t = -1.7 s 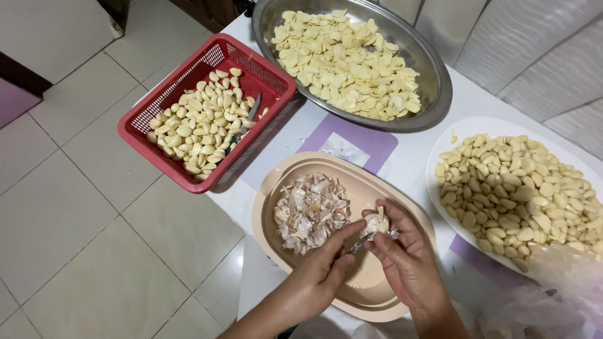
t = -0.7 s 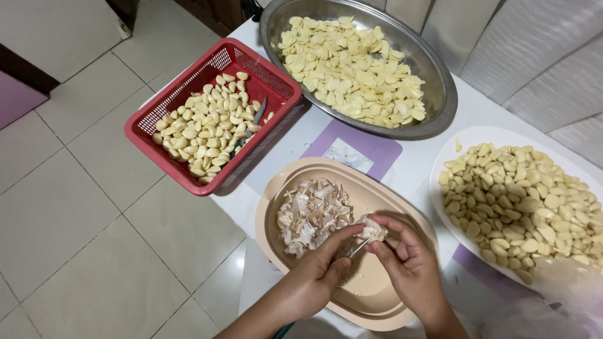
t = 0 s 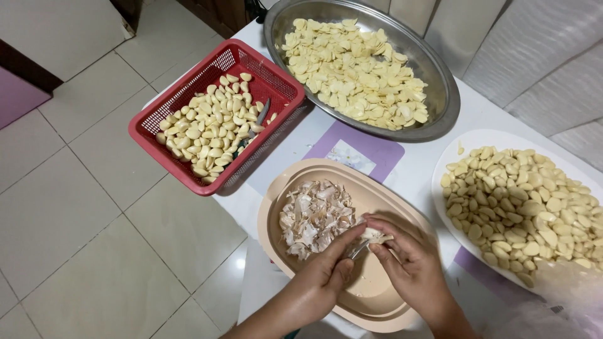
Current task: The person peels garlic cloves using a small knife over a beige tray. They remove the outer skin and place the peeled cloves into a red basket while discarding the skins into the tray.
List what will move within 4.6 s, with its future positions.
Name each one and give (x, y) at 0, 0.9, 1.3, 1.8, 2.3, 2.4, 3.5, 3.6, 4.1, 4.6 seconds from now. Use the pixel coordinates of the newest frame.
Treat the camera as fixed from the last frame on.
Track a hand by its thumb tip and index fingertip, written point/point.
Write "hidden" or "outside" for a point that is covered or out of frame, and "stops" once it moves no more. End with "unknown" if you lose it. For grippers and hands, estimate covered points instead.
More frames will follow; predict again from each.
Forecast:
small green-handled knife: (356, 250) (335, 281) (339, 276) (353, 282) (358, 249) (355, 244) (329, 247) (324, 245) (334, 246) (350, 247)
partial garlic bulb: (375, 236) (384, 247) (385, 250) (400, 264) (377, 281) stops
small garlic clove: hidden hidden hidden (400, 251) (399, 240) (386, 239) (359, 246) (360, 242) (365, 230) (370, 234)
left hand: (346, 263)/(363, 228) (353, 259)/(376, 241) (353, 250)/(372, 227) (385, 267)/(393, 260) (385, 248)/(390, 233) (378, 247)/(381, 243) (348, 248)/(352, 245) (344, 233)/(352, 229) (341, 230)/(365, 229) (351, 255)/(367, 229)
right hand: (372, 249)/(367, 219) (383, 246)/(377, 235) (397, 247)/(391, 236) (411, 255)/(400, 245) (407, 246)/(400, 232) (387, 248)/(384, 230) (358, 260)/(356, 235) (366, 245)/(360, 232) (374, 230)/(366, 222) (375, 236)/(365, 223)

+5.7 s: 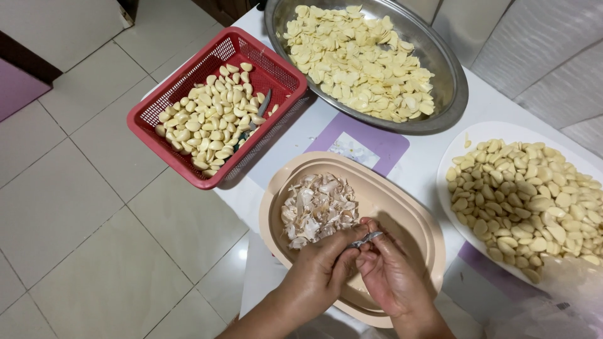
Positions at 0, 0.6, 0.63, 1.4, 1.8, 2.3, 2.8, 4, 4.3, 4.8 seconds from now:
small green-handled knife: (356, 245) (350, 239) (350, 238) (350, 242) (350, 244) (355, 240) (353, 245) (346, 245) (340, 246) (348, 246)
left hand: (353, 254)/(367, 230) (351, 243)/(362, 232) (349, 241)/(361, 229) (353, 254)/(361, 225) (357, 255)/(366, 230) (355, 250)/(366, 231) (355, 245)/(367, 232) (349, 245)/(363, 225) (341, 243)/(357, 222) (351, 256)/(360, 223)
right hand: (375, 234)/(364, 221) (370, 232)/(360, 217) (370, 232)/(359, 218) (374, 231)/(369, 214) (375, 235)/(374, 215) (375, 236)/(373, 220) (372, 240)/(370, 221) (374, 238)/(372, 218) (379, 238)/(380, 220) (377, 240)/(380, 221)

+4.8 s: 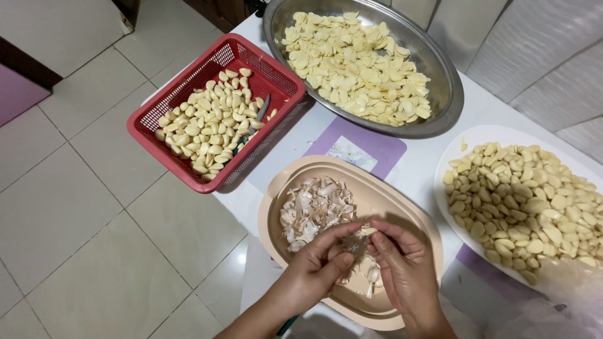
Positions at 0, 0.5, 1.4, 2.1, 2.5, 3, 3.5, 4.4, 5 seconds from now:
small green-handled knife: (349, 248) (350, 249) (343, 247) (348, 247) (353, 248) (351, 249) (350, 250) (347, 249) (315, 249)
left hand: (351, 257)/(360, 225) (348, 258)/(367, 234) (345, 251)/(361, 226) (351, 255)/(363, 222) (352, 261)/(367, 237) (350, 256)/(365, 235) (352, 266)/(364, 231) (347, 253)/(365, 230) (324, 229)/(333, 205)
right hand: (377, 241)/(380, 223) (375, 241)/(374, 228) (378, 240)/(379, 224) (380, 237)/(378, 221) (376, 241)/(379, 223) (375, 245)/(379, 227) (379, 241)/(384, 215) (386, 240)/(384, 218) (273, 138)/(252, 101)

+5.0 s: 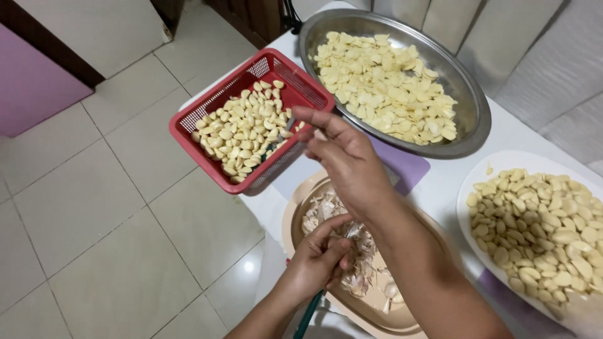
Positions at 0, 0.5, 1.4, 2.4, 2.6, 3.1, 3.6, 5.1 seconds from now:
small green-handled knife: (337, 259) (346, 242) (364, 254) (364, 249) (370, 253) (347, 233) (369, 254) (344, 240)
small garlic clove: hidden hidden (387, 237) (384, 235) (387, 238) (385, 243) (387, 239) (382, 251)
left hand: (347, 240)/(357, 218) (351, 246)/(360, 216) (364, 268)/(381, 241) (367, 257)/(379, 240) (371, 263)/(384, 248) (352, 241)/(362, 217) (372, 264)/(384, 235) (347, 238)/(354, 215)
right hand: (311, 148)/(295, 114) (382, 228)/(382, 211) (389, 245)/(390, 225) (392, 243)/(388, 224) (391, 251)/(391, 228) (391, 253)/(390, 226) (394, 247)/(393, 228) (389, 261)/(388, 233)

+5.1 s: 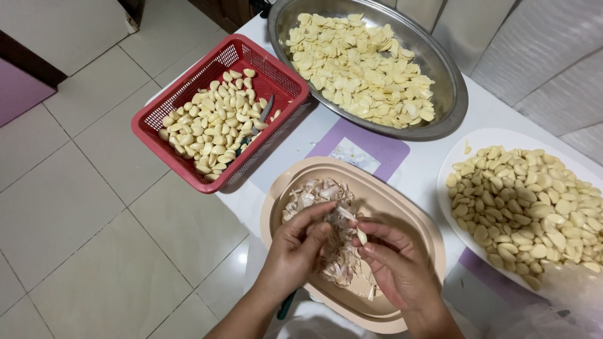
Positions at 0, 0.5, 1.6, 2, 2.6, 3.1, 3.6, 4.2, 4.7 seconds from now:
small green-handled knife: (322, 229) (350, 246) (320, 233) (342, 237) (341, 239) (336, 234) (350, 240) (337, 239) (353, 239)
small garlic clove: (362, 236) (364, 225) (371, 219) (362, 228) (359, 227) (363, 227) (362, 223) (367, 226) (368, 223)
left hand: (325, 227)/(331, 202) (350, 259)/(359, 225) (325, 229)/(336, 206) (347, 246)/(358, 219) (347, 238)/(361, 220) (337, 235)/(349, 214) (348, 252)/(362, 218) (341, 231)/(356, 209) (352, 250)/(368, 223)
right hand: (370, 246)/(367, 218) (371, 237)/(367, 213) (376, 232)/(380, 214) (364, 241)/(371, 225) (357, 242)/(364, 225) (371, 240)/(369, 218) (369, 235)/(368, 215) (371, 236)/(372, 221) (371, 237)/(370, 222)

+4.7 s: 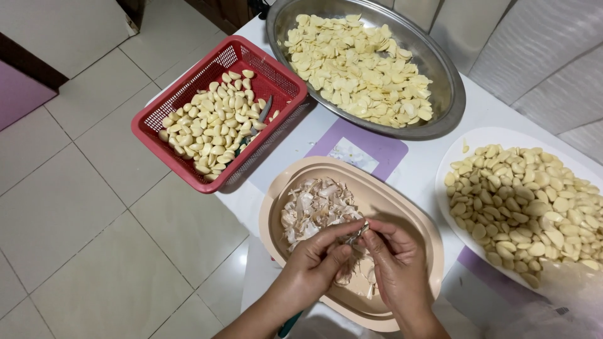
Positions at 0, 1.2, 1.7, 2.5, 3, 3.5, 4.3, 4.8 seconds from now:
small green-handled knife: (349, 241) (238, 206) (340, 237) (351, 230) (353, 236) (360, 239) (335, 259) (361, 237)
partial garlic bulb: (372, 279) (372, 272) (375, 237) (359, 242) (363, 241) (367, 245) (366, 244) (374, 239)
small garlic clove: (365, 225) (257, 124) hidden hidden hidden hidden hidden hidden
left hand: (348, 252)/(364, 225) (260, 166)/(258, 133) (344, 242)/(354, 225) (352, 248)/(341, 230) (358, 251)/(354, 233) (359, 258)/(351, 252) (362, 241)/(373, 233) (363, 256)/(375, 235)
right hand: (367, 239)/(367, 224) (379, 282)/(366, 260) (371, 247)/(368, 220) (356, 250)/(350, 221) (360, 252)/(362, 235) (365, 256)/(363, 237) (375, 252)/(368, 232) (375, 243)/(373, 225)

